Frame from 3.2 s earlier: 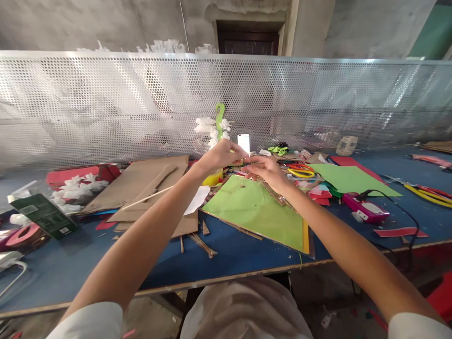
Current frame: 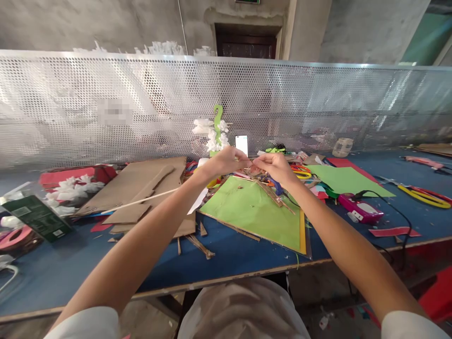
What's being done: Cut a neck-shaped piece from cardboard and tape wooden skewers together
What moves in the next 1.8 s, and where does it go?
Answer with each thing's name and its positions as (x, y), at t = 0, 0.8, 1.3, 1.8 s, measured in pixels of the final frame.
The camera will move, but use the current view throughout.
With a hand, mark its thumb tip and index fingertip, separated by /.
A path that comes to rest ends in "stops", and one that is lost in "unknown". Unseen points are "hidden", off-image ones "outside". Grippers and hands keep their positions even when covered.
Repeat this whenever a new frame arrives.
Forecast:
right hand: (251, 161)/(252, 166) (245, 170)/(244, 169) (245, 170)/(244, 169) (248, 167)/(246, 167)

